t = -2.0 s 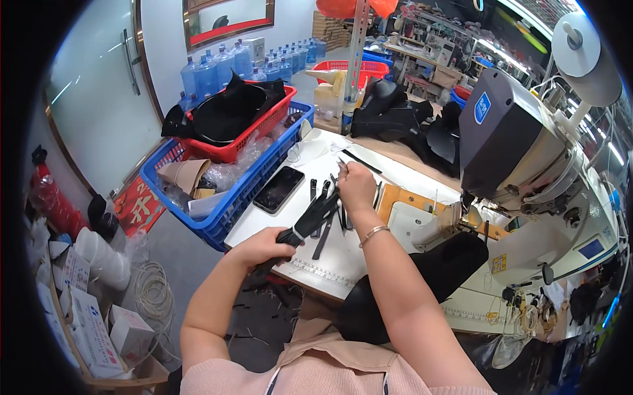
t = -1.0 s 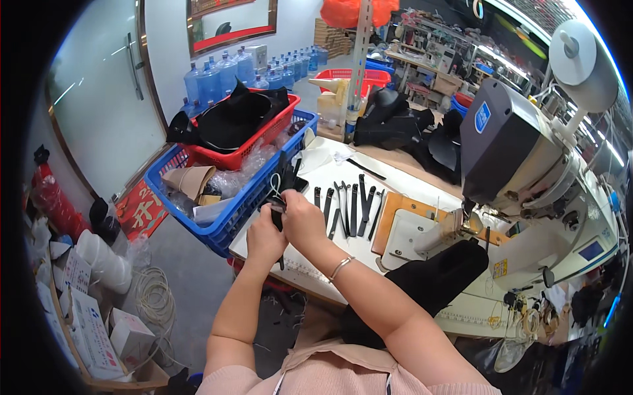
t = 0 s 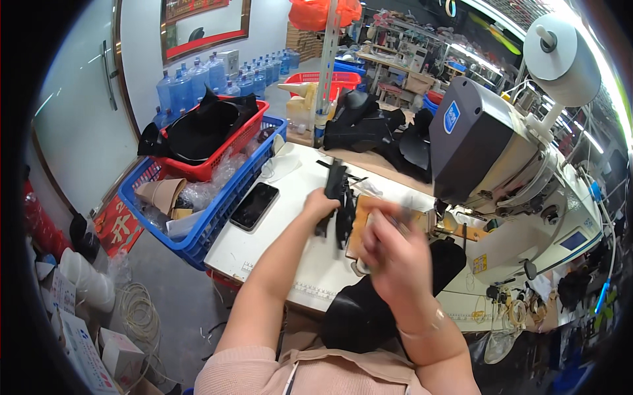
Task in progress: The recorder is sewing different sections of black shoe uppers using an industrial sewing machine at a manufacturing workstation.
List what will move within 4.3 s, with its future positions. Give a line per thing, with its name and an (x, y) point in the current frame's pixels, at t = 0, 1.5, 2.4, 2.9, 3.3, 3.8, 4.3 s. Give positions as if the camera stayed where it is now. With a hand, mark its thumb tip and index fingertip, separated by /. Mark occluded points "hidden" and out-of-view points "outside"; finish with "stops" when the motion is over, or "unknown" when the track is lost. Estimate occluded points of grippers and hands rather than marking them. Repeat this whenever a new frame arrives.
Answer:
black shoe upper: (371, 301) (383, 295) (381, 290) (365, 284) (337, 307) (335, 305) (339, 311)
bundle of black straps: (334, 197) (260, 214) stops
thread snips: (404, 215) (445, 274) (414, 306) (418, 273) (401, 269) (396, 268) (400, 274)
short black strap loop: hidden (298, 235) (381, 247) (375, 217) (372, 268) (379, 262) (380, 268)
left hand: (338, 204)/(331, 199) (290, 243)/(291, 241) (396, 256)/(394, 252) (371, 216)/(375, 220) (364, 276)/(367, 263) (375, 265)/(373, 257) (375, 270)/(373, 262)
right hand: (375, 215)/(367, 205) (433, 274)/(440, 256) (413, 292)/(431, 272) (397, 276)/(400, 272) (376, 277)/(380, 273) (377, 274)/(376, 263) (378, 278)/(380, 271)

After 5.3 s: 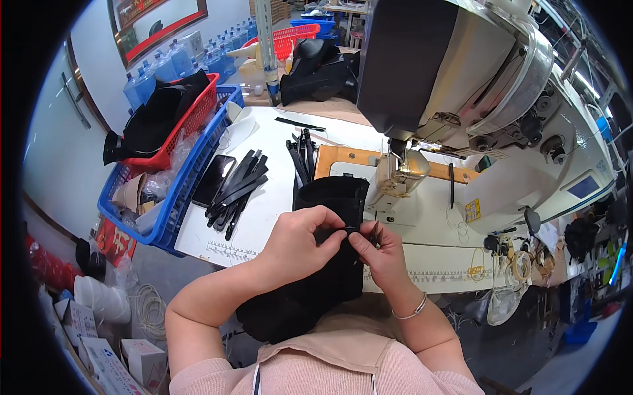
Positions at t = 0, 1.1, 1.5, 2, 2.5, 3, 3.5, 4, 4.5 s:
black shoe upper: (316, 283) (321, 264) (326, 252) (335, 244) (337, 248) (337, 248) (338, 248) (338, 243) (339, 235)
thread snips: (375, 237) (388, 222) (405, 211) (411, 201) (409, 203) (411, 205) (407, 209) stops
left hand: (340, 238)/(336, 225) (358, 216)/(353, 206) (374, 181)/(378, 175) (385, 171)/(392, 139) (385, 176)/(397, 139) (388, 170)/(396, 143) (389, 169)/(394, 140) (390, 155)/(394, 130) (396, 151)/(399, 127)
right hand: (351, 237)/(352, 237) (369, 215)/(367, 215) (381, 210)/(376, 206) (390, 198)/(386, 196) (389, 201)/(384, 199) (388, 201)/(382, 197) (384, 203)/(379, 203) (384, 199)/(379, 199) (383, 201)/(382, 194)

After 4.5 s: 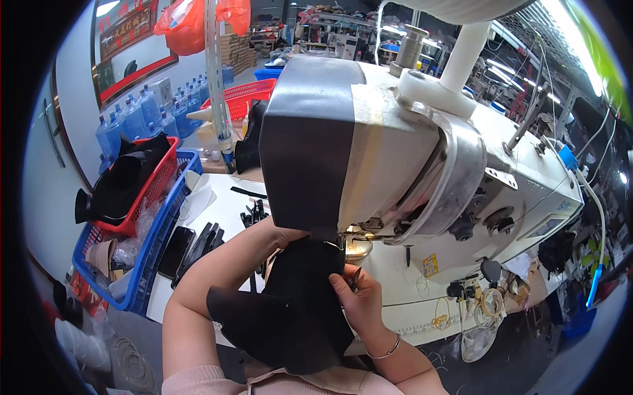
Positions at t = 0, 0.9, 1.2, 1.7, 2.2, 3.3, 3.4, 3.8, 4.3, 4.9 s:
black shoe upper: (292, 309) (298, 301) (297, 304) (298, 306) (301, 307) (301, 321) stops
thread snips: (353, 280) (490, 286) (486, 291) (485, 291) (479, 291) (479, 292) (479, 292) (481, 290) (479, 290) (468, 300)
left hand: (339, 227)/(344, 199) (338, 224)/(343, 201) (337, 223)/(342, 201) (339, 219)/(343, 200) (337, 219)/(341, 202) (332, 245)/(337, 223) (330, 248)/(337, 218) (334, 245)/(339, 224) (333, 245)/(338, 225) (333, 235)/(335, 224)
right hand: (331, 276)/(331, 267) (492, 266)/(494, 265) (488, 269)/(488, 270) (488, 270)/(487, 269) (483, 275)/(482, 273) (483, 275)/(481, 273) (484, 275)/(482, 272) (486, 274)/(489, 267) (483, 273)/(489, 265) (473, 280)/(483, 273)

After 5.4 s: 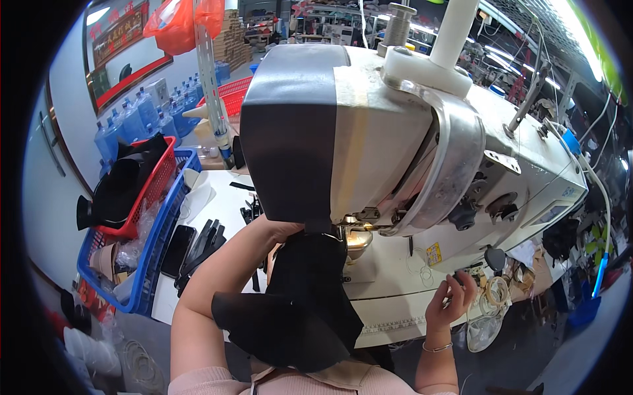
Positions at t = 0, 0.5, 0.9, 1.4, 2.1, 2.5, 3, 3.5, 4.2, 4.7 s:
black shoe upper: (299, 301) (302, 297) (291, 317) (291, 324) (240, 279) (282, 309) (301, 307) (293, 313) (273, 267) (274, 266)
thread snips: (448, 295) (410, 295) (347, 317) (326, 318) (320, 314) (329, 329) (360, 311) (364, 327) (330, 305) (328, 306)
left hand: (328, 219)/(331, 205) (322, 231)/(327, 212) (288, 323)/(292, 321) (289, 329)/(293, 329) (289, 348)/(291, 347) (336, 346)/(337, 341) (243, 361)/(256, 359) (254, 245)/(259, 244) (286, 315)/(288, 314) (293, 312)/(288, 315)
right hand: (444, 283)/(447, 277) (397, 288)/(402, 278) (345, 320)/(339, 309) (322, 324)/(325, 315) (337, 300)/(321, 301) (313, 340)/(319, 307) (340, 322)/(341, 308) (344, 334)/(346, 328) (305, 329)/(301, 301) (302, 324)/(301, 298)

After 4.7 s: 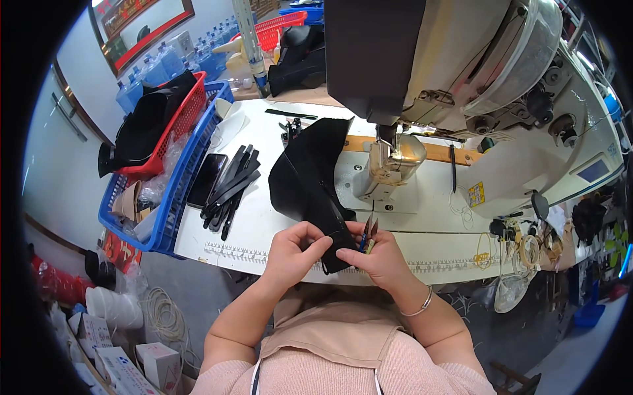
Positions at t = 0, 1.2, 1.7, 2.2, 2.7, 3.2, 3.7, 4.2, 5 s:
black shoe upper: (313, 188) (342, 166) (360, 168) (355, 170) (371, 184) (379, 182) (377, 182) (381, 180) (382, 179)
thread snips: (368, 235) (405, 189) (418, 176) (413, 174) (419, 180) (410, 210) (402, 216) (589, 232) (488, 223)
short black strap loop: (336, 240) (362, 198) (365, 166) (363, 159) hidden hidden hidden hidden hidden
left hand: (329, 240)/(323, 244) (334, 129)/(331, 120) (364, 73)/(362, 59) (353, 79)/(353, 66) (361, 178)/(382, 162) (360, 178)/(384, 161) (362, 176)/(382, 160) (361, 175)/(384, 161) (366, 171)/(381, 162)
right hand: (338, 253)/(339, 225) (373, 193)/(385, 181) (387, 164)/(404, 177) (384, 160)/(400, 180) (388, 170)/(403, 179) (383, 203)/(398, 182) (399, 198)/(398, 183) (593, 213)/(595, 205) (500, 204)/(503, 202)

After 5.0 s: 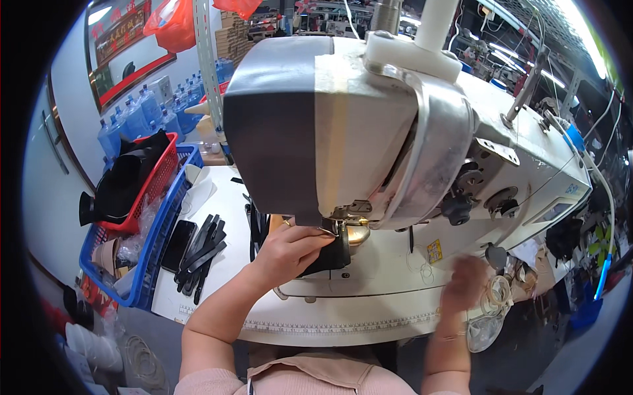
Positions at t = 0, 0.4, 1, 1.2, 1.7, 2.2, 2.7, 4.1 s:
thread snips: (438, 285) (348, 285) stops
right hand: (453, 263)/(455, 261) (349, 262)/(342, 253) stops

